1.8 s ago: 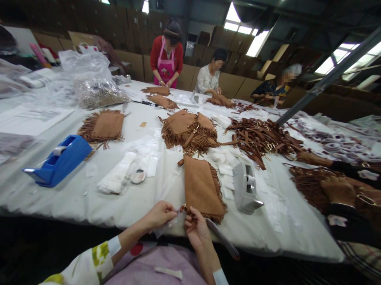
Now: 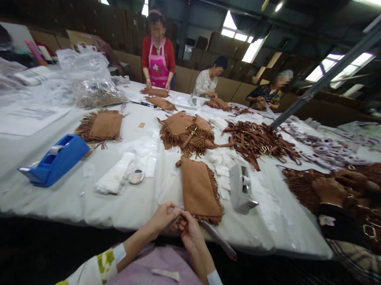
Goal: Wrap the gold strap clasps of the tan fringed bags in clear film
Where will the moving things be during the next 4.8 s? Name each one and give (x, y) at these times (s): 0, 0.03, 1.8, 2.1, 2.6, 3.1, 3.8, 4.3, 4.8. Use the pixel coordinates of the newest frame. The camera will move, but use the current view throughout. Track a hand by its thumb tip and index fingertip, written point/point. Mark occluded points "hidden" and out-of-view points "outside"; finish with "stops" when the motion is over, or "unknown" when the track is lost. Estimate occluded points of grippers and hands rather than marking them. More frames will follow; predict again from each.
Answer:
clear film sleeve: (175, 212) (175, 212) (182, 217) (182, 214) (182, 213) (180, 215) (178, 213) (181, 214) (184, 215)
left hand: (181, 206)/(179, 209) (182, 208)/(180, 209) (188, 211)/(184, 218) (188, 211)/(182, 218) (186, 210)/(181, 218) (181, 215)/(181, 219) (180, 217)/(183, 208) (181, 210)/(182, 214) (181, 213)/(183, 213)
right hand: (181, 209)/(184, 214) (181, 209)/(184, 214) (254, 204)/(251, 205) (257, 194)/(252, 200) (254, 214)/(250, 220) (186, 214)/(185, 221) (184, 213)/(183, 224) (184, 215)/(183, 216) (186, 217)/(189, 212)

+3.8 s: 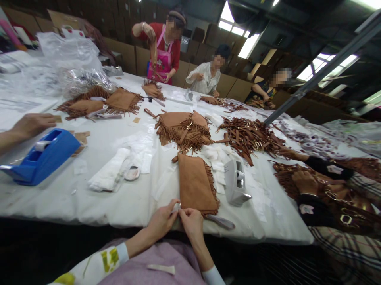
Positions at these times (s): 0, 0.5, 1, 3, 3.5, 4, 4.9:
tan fringed bag: (196, 184) (197, 185) (198, 186) (93, 124) stops
tan fringed bag: (199, 120) (199, 120) (199, 120) (199, 120) (204, 120) (207, 134) (198, 160)
left hand: (178, 212)/(180, 203) (179, 205)/(179, 209) (178, 208)/(180, 208) (162, 128)/(160, 131) (191, 135)/(189, 133) (198, 153)/(195, 156) (168, 172)/(166, 171)
right hand: (181, 208)/(180, 219) (181, 210)/(180, 210) (183, 212)/(186, 207) unknown

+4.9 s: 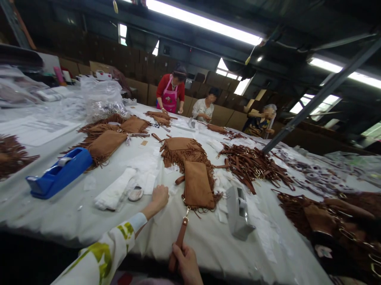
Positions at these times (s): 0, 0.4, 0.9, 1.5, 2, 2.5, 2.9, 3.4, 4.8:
tan fringed bag: (198, 184) (198, 184) (196, 184) (196, 184) (194, 183) (195, 182) (196, 182) (196, 182) (190, 190)
clear film sleeve: (159, 207) (156, 212) (157, 256) (145, 263) (139, 261) (151, 255) (136, 254) (139, 251) (135, 255)
left hand: (168, 194)/(167, 193) (167, 198)/(165, 198) (172, 232)/(170, 226) (164, 233)/(160, 236) (163, 235)/(157, 244) (172, 231)/(171, 241) (167, 238)/(161, 238) (167, 235)/(165, 238) (165, 228)/(159, 236)
right hand: (173, 243)/(171, 248) (172, 243)/(170, 251) (175, 225)/(172, 227) (170, 247)/(175, 254) (175, 227)/(174, 231) (176, 228)/(173, 230) (183, 220)/(182, 224) (176, 220)/(174, 223) (173, 219)/(170, 223)

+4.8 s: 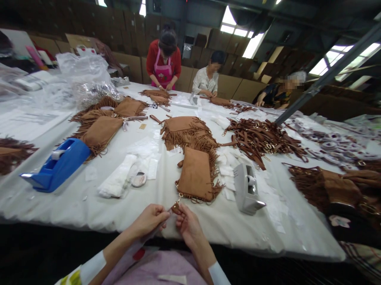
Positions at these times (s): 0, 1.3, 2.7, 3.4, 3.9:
tan fringed bag: (195, 173) (195, 179) (191, 181) stops
clear film sleeve: (143, 240) (152, 227) (154, 226) (155, 224) (165, 213)
left hand: (171, 213)/(166, 220) (177, 207)/(172, 213) (167, 200)/(166, 210) (164, 204)/(167, 206) (166, 211)/(173, 205)
right hand: (179, 203)/(176, 206) (181, 195)/(180, 200) (169, 204)/(168, 207) (166, 201)/(169, 204) (173, 196)/(169, 203)

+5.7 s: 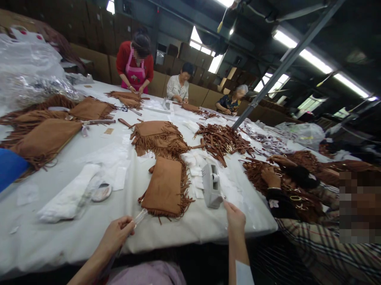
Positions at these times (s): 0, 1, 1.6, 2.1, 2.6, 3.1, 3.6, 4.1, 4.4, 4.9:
tan fringed bag: (165, 186) (162, 184) (162, 184) (162, 184) (162, 185) (163, 186) (171, 185) (173, 184) (172, 185) (177, 181)
clear film sleeve: (126, 232) (128, 228) (128, 226) (126, 236) (131, 228) (127, 240) (156, 237) (153, 238) (149, 242) (163, 237)
left hand: (138, 219)/(135, 227) (135, 221)/(136, 225) (132, 222)/(134, 211) (136, 218)/(136, 225) (135, 219)/(136, 222) (141, 219)/(137, 215) (152, 208)/(155, 207) (157, 210)/(158, 219) (152, 215)/(151, 223) (120, 171)/(117, 173)
right hand: (222, 200)/(221, 203) (137, 218)/(141, 228) (136, 216)/(141, 226) (137, 219)/(140, 226) (139, 222)/(141, 216) (144, 215)/(143, 210) (155, 218)/(159, 223) (165, 208)/(163, 216) (155, 212)/(158, 218) (168, 210)/(170, 220)

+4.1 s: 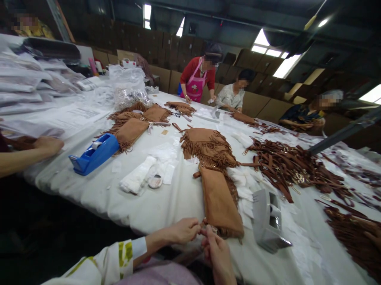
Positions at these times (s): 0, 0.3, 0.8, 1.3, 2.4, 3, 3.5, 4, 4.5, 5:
tan fringed bag: (221, 202) (220, 203) (224, 200) (223, 201) (224, 204) (223, 203) (223, 203) (223, 202) (213, 206) (214, 207)
clear film sleeve: (193, 250) (189, 252) (201, 255) (197, 256) (197, 254) (198, 251) (199, 251) (228, 245) (223, 222) (225, 222)
clear film sleeve: hidden hidden (170, 171) (171, 200) (184, 250) (185, 251) (189, 249) (186, 232) (159, 250) (171, 241)
left hand: (200, 223)/(199, 232) (196, 225)/(192, 233) (170, 171)/(167, 172) (176, 185)/(176, 187) (193, 242)/(188, 242) (193, 242)/(190, 245) (196, 238)/(192, 243) (201, 221)/(194, 229) (181, 233)/(173, 241) (186, 227)/(181, 236)
right hand: (210, 224)/(205, 232) (199, 223)/(199, 231) (211, 228)/(210, 240) (211, 231)/(205, 229) (210, 230)/(206, 231) (208, 226)/(204, 234) (204, 226)/(201, 235) (208, 230)/(209, 231) (197, 219)/(197, 225) (198, 224)/(201, 231)

